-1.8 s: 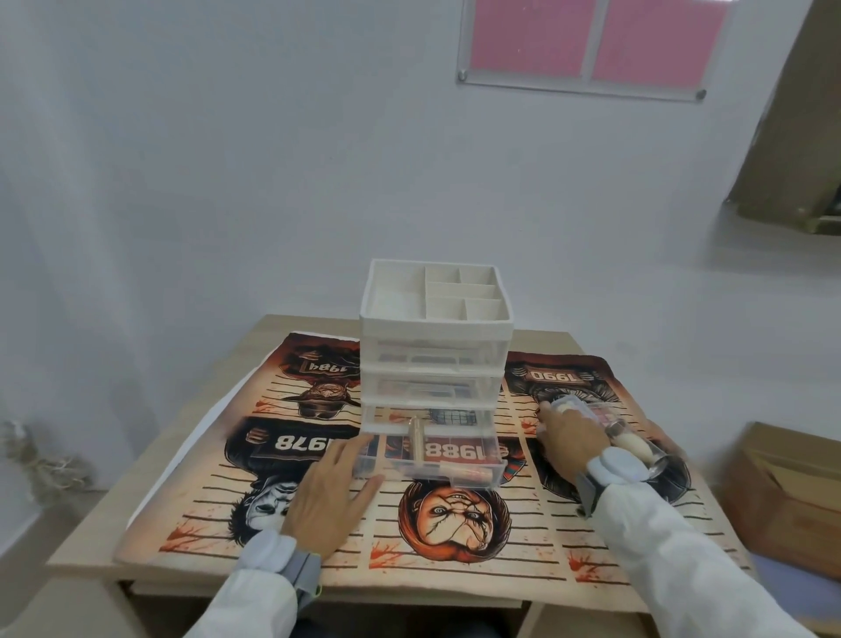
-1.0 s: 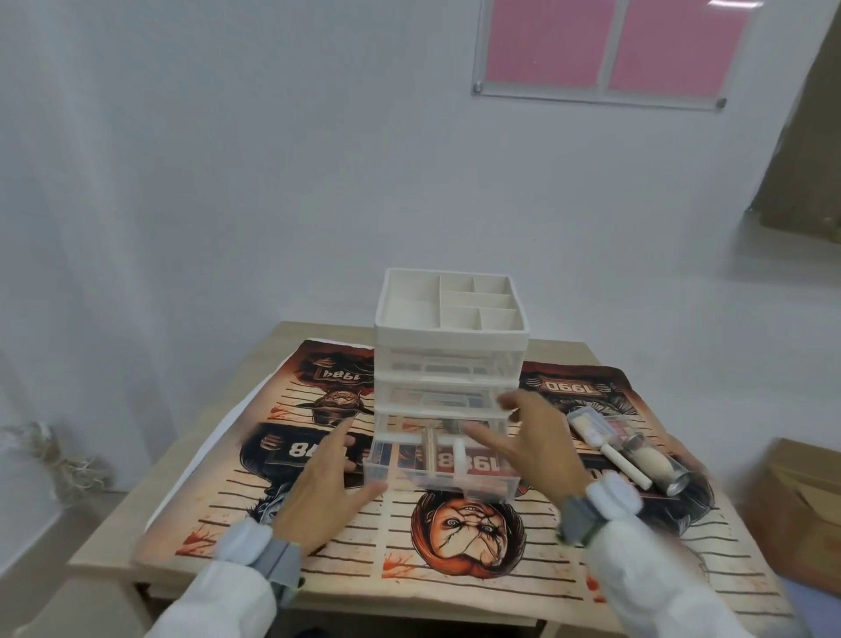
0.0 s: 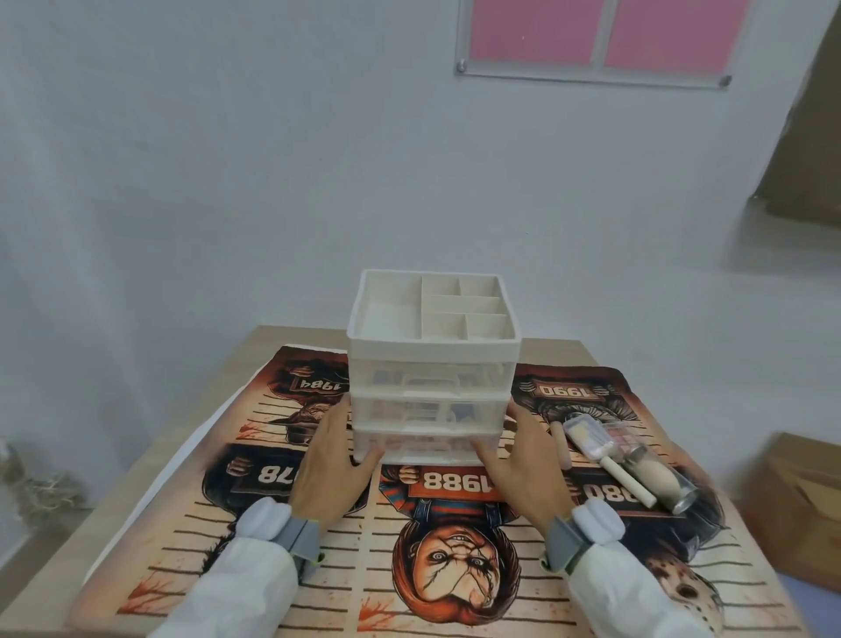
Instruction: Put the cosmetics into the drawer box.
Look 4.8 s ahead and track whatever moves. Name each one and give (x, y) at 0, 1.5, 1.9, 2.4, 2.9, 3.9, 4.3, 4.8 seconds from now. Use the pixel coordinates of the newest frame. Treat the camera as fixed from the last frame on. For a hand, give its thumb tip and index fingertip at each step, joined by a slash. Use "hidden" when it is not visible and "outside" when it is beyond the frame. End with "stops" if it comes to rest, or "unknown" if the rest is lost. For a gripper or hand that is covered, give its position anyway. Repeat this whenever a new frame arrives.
peach cosmetic tube: (560, 445) (548, 420) (528, 440) (474, 493) stops
clear case with pale yellow contents: (587, 435) (587, 435) (587, 435) (580, 410) (560, 413) (431, 442) stops
long cream cosmetic tube: (627, 481) (627, 481) (627, 481) (627, 481) (627, 481) (627, 481) (575, 446) (495, 393)
left hand: (392, 439)/(356, 390) (359, 510)/(353, 489) (361, 513)/(354, 489) (362, 509)/(354, 493) (360, 509)/(354, 488) stops
right hand: (470, 434)/(497, 401) (547, 401)/(545, 447) (460, 429)/(472, 442) (570, 403)/(588, 408) (554, 428)/(578, 418) (451, 418)/(463, 417) (619, 474)/(611, 460) (491, 401)/(502, 390)

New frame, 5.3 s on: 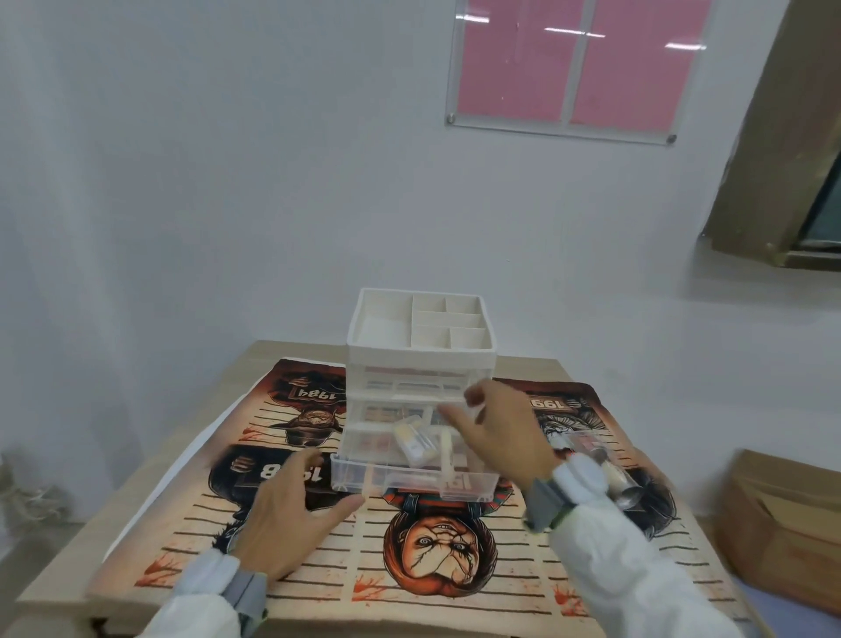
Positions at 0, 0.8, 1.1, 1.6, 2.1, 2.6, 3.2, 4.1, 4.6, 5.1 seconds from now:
clear plastic drawer: (414, 463) (417, 416) stops
clear plastic drawer: (418, 384) (418, 384) (418, 384) (420, 415) (417, 426) stops
clear cylinder with beige sponge: (618, 481) (618, 481) (618, 481) (618, 481) (618, 481) (583, 435) (452, 388) (369, 398) stops
pink eyeshadow palette: (587, 445) (587, 445) (587, 445) (587, 445) (587, 445) (587, 445) (587, 445) (568, 440) (528, 342) (432, 407)
left hand: (363, 498)/(323, 448) (381, 415)/(355, 390) (379, 411)/(346, 367) (386, 446)/(350, 411) (356, 475)/(332, 437) (344, 506)/(324, 468) (342, 505)/(324, 467) (343, 500)/(324, 461) stops
right hand: (443, 404)/(466, 396) (453, 421)/(471, 399) (453, 406)/(477, 371) (470, 442)/(493, 408) (525, 459)/(541, 427) (580, 435)/(606, 436) (451, 403)/(466, 387) (573, 449)/(593, 454) (529, 362)/(548, 355) (427, 421)/(434, 399)

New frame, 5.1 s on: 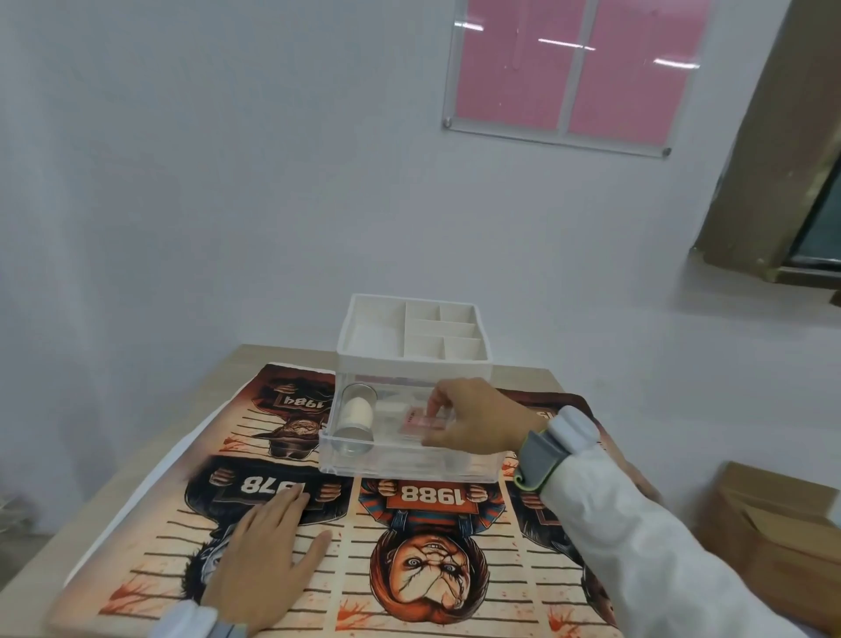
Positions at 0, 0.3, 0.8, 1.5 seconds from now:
clear plastic drawer: (410, 441) (410, 441) (417, 423) (408, 394)
left hand: (332, 518)/(310, 477) (344, 514)/(308, 449) (381, 439)/(334, 357) (369, 387)/(341, 368)
right hand: (419, 436)/(427, 412) (448, 381)/(457, 354) (454, 449)/(480, 373) (447, 400)/(478, 381)

